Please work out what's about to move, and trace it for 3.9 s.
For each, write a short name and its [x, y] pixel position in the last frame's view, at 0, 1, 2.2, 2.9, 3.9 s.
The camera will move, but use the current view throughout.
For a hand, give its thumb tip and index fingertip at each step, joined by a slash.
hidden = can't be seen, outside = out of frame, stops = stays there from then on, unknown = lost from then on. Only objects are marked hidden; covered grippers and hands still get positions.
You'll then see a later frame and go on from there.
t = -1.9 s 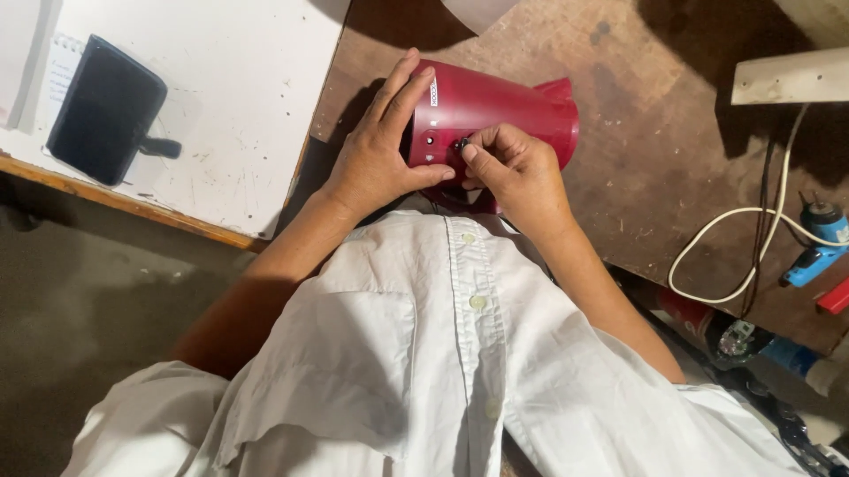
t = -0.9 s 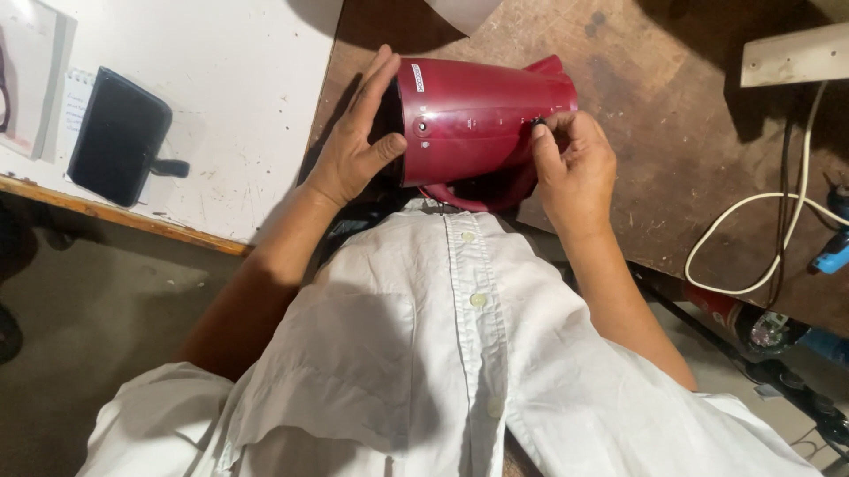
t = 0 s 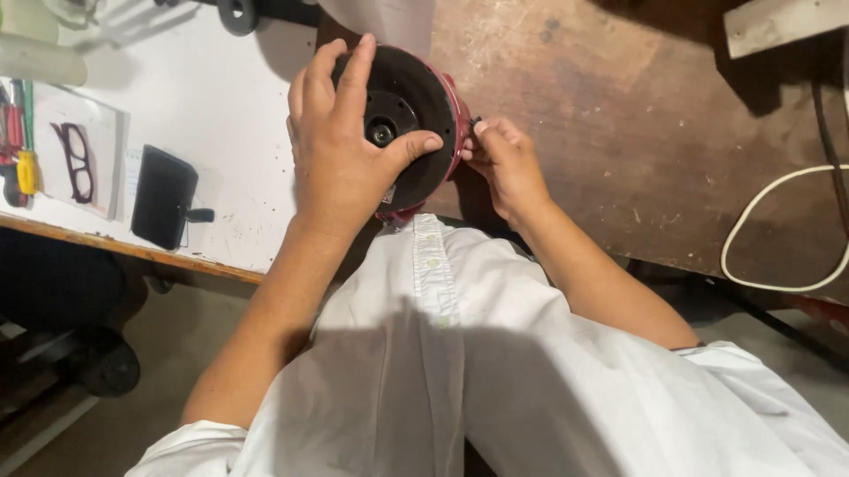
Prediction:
red electric kettle: [409, 135] [447, 147] stops
round black kettle base: [382, 133] [443, 145] stops
small black knob: [475, 123] [571, 119] [581, 121] [596, 126] [553, 137]
left hand: [440, 138]/[365, 41] [332, 186]/[315, 161] [356, 234]/[348, 220] [353, 224]/[345, 204] [345, 322]/[336, 307]
right hand: [479, 128]/[481, 137] [566, 127]/[583, 131] [577, 128]/[593, 128] [596, 132]/[604, 126] [530, 248]/[535, 255]

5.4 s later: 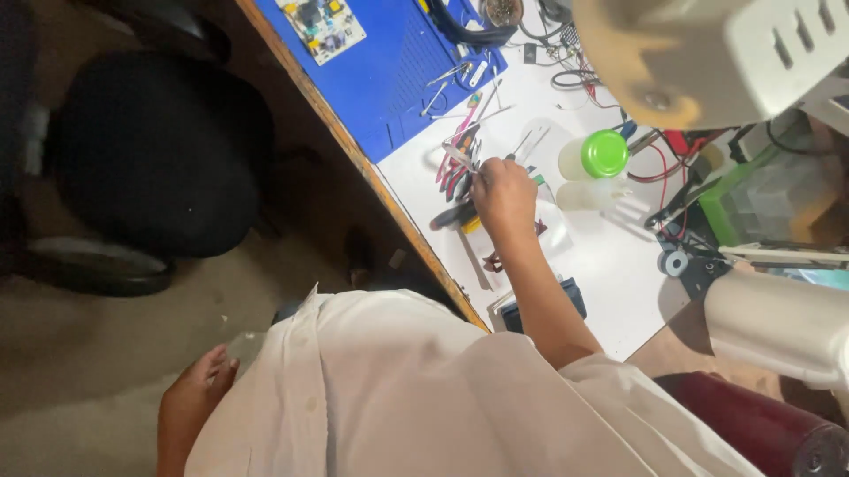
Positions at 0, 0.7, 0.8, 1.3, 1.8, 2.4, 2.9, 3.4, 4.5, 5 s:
red electric kettle: [749, 421] [749, 421] [749, 421] [749, 421] [749, 421] [749, 421] [749, 421] [749, 419] [737, 423] [720, 403]
round black kettle base: [820, 460] [820, 460] [820, 460] [820, 460] [820, 460] [820, 460] [820, 460] [814, 457] [803, 457] [769, 439]
black and orange flathead screwdriver: hidden hidden hidden [495, 156] [462, 416] outside outside outside outside outside
left hand: [235, 358]/[227, 348] [203, 179]/[208, 165] [195, 159]/[204, 148] [261, 114]/[281, 98] [442, 365]/[437, 358] outside outside [769, 475]/[814, 408] [783, 452]/[824, 422] [774, 432]/[742, 416]
right hand: [480, 175]/[488, 181] [472, 146]/[484, 149] [473, 145]/[478, 158] [488, 157]/[493, 173] [459, 431]/[477, 415] outside outside outside outside outside

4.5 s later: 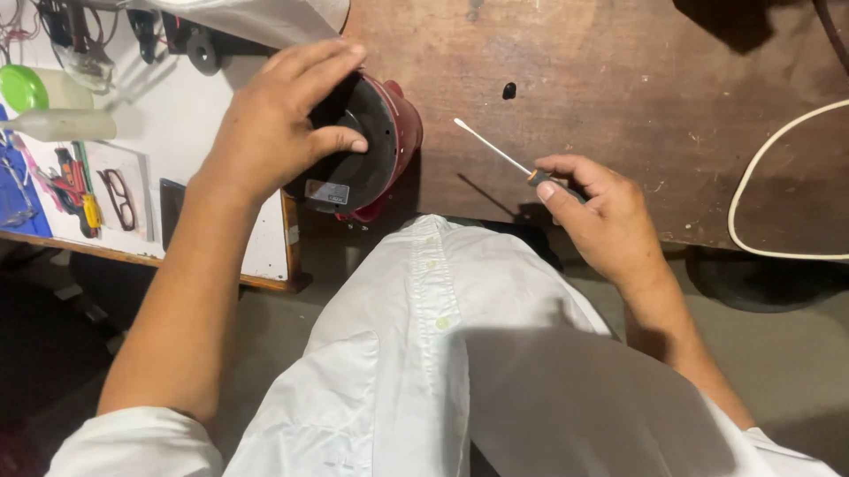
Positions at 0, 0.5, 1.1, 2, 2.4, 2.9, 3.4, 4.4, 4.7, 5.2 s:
red electric kettle: [365, 143] [357, 133] [346, 130] [352, 118] [351, 117] [343, 120] [347, 149] [338, 172] stops
round black kettle base: [337, 143] [338, 148] [325, 147] [332, 127] [332, 126] [328, 130] [322, 165] [316, 173] stops
black and orange flathead screwdriver: [533, 176] [533, 184] [479, 204] [454, 203] [431, 192] [477, 206] [498, 227] [422, 156] [438, 105] [439, 150]
left hand: [357, 146]/[349, 53] [293, 148]/[275, 161] [355, 182]/[278, 118] [417, 178]/[327, 74] [413, 172]/[325, 73] [408, 175]/[317, 72] [366, 236]/[306, 96] [390, 231]/[319, 113] [393, 226]/[326, 113] [391, 237]/[333, 123]
right hand: [546, 189]/[537, 169] [549, 194]/[542, 173] [498, 211]/[496, 184] [478, 213]/[484, 188] [461, 187]/[492, 206] [490, 212]/[497, 201] [515, 235]/[510, 210] [450, 163]/[447, 150] [458, 110]/[462, 97] [481, 165]/[470, 149]

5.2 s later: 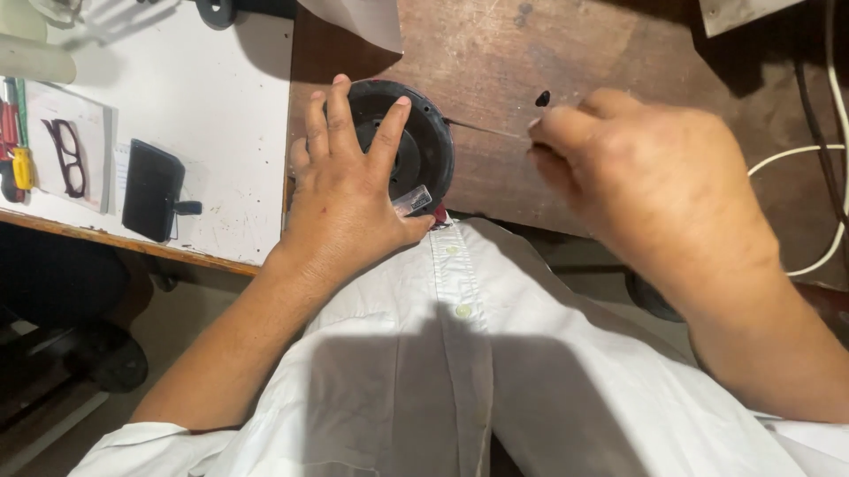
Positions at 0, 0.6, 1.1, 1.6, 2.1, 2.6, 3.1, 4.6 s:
red electric kettle: [385, 155] [391, 150] [382, 150] [385, 126] [387, 127] [375, 128] stops
round black kettle base: [381, 152] [388, 147] [379, 156] [385, 127] [393, 131] [382, 144] [383, 138] [386, 152]
small black knob: [543, 98] [543, 98] [543, 98] [543, 98] [543, 98] [548, 91] [552, 85] [461, 142]
black and orange flathead screwdriver: [533, 140] [536, 131] [539, 129] [510, 101] stops
left hand: [437, 226]/[402, 100] [440, 224]/[406, 99] [417, 236]/[402, 114] [418, 219]/[402, 66] [442, 201]/[425, 59] [410, 223]/[395, 70] [416, 208]/[402, 65] [428, 220]/[421, 85]
right hand: [562, 161]/[556, 144] [548, 146]/[554, 128] [547, 146]/[546, 122] [468, 148]/[467, 99] [453, 149]/[448, 92] [538, 115]/[536, 95] [535, 90]/[542, 88] [468, 129]/[481, 150]

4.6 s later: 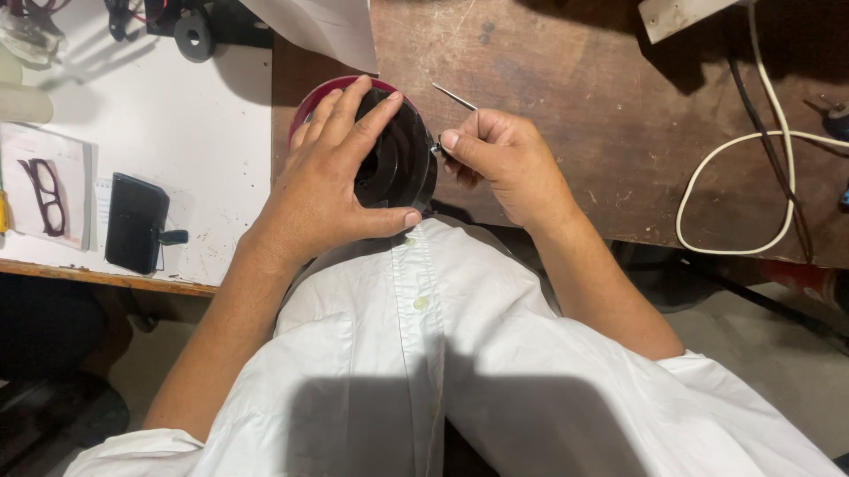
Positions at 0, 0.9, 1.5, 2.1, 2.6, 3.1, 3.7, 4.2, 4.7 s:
right hand: [445, 135]/[459, 153] [441, 152]/[440, 142] [439, 151]/[443, 147] [442, 134]/[456, 151] [442, 132]/[465, 157] [443, 150]/[448, 149] [443, 153]/[442, 139] [441, 155]/[434, 137] [439, 152]/[438, 143]

